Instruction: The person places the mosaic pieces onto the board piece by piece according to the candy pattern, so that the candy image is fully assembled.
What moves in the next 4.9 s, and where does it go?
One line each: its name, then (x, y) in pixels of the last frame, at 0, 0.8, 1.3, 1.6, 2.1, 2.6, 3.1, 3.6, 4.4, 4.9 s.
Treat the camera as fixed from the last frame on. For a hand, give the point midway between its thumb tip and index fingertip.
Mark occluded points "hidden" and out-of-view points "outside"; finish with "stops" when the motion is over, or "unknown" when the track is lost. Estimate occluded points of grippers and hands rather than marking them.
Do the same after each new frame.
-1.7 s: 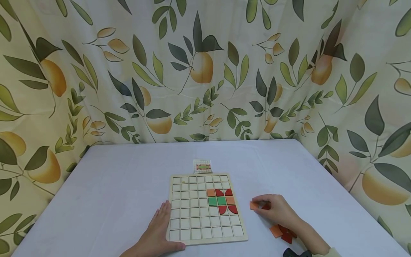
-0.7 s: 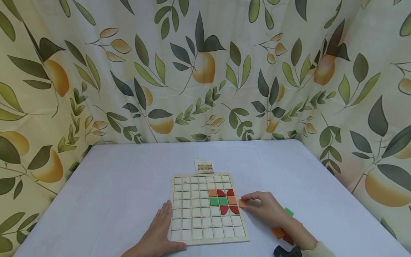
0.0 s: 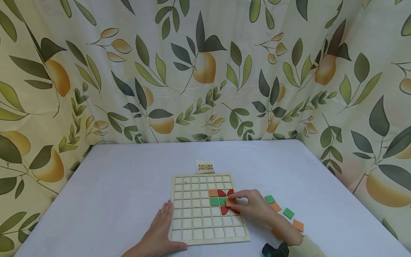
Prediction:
orange square tile: (230, 202) (220, 206) (218, 208) (217, 209) stops
right hand: (235, 202) (225, 207) (224, 208) (223, 209) (222, 210) (222, 211) (223, 210) (244, 208) (270, 209) (279, 208)

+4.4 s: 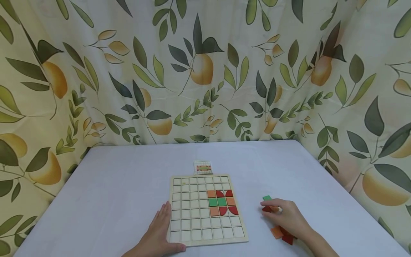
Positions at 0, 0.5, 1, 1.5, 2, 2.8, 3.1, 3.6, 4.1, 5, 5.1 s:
orange square tile: (274, 208) (273, 207) (273, 207) (273, 206) (272, 204) (240, 198) (234, 196) (227, 193) (218, 193) (206, 193) (205, 193)
right hand: (268, 209) (276, 208) (279, 208) (279, 206) (277, 204) (245, 197) (240, 195) (231, 193) (223, 193) (212, 192) (211, 192)

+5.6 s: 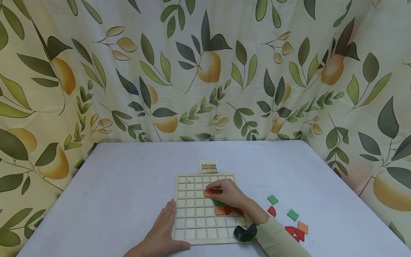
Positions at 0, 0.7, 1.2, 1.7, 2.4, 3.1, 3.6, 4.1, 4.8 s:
right hand: (214, 193) (214, 193) (222, 192) (234, 192) (250, 193) (269, 195) (277, 198) stops

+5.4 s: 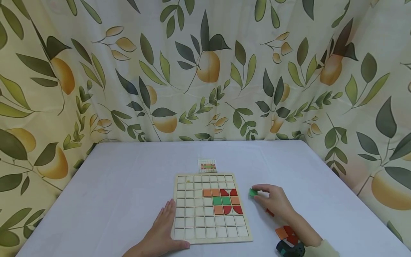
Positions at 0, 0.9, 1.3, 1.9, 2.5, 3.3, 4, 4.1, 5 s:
green square tile: (253, 193) (237, 191) (230, 191) (218, 193) (209, 200) stops
right hand: (260, 191) (244, 191) (237, 191) (224, 193) (216, 198) stops

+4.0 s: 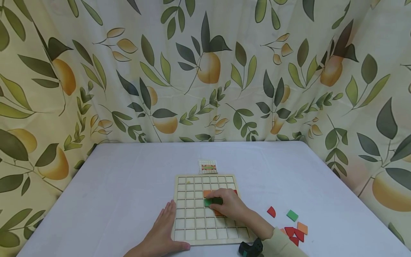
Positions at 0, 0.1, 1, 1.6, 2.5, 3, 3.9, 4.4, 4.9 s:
orange square tile: (302, 228) (302, 228) (302, 228) (302, 228) (302, 228) (302, 228) (303, 228) (303, 225) (291, 215)

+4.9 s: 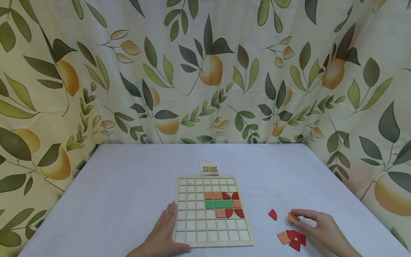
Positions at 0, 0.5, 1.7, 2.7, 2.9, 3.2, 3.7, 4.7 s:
orange square tile: (292, 218) (268, 209) (240, 207) (219, 209) (214, 211) (212, 213) stops
right hand: (298, 218) (274, 209) (247, 207) (225, 210) (221, 211) (218, 213) (217, 214) (221, 211)

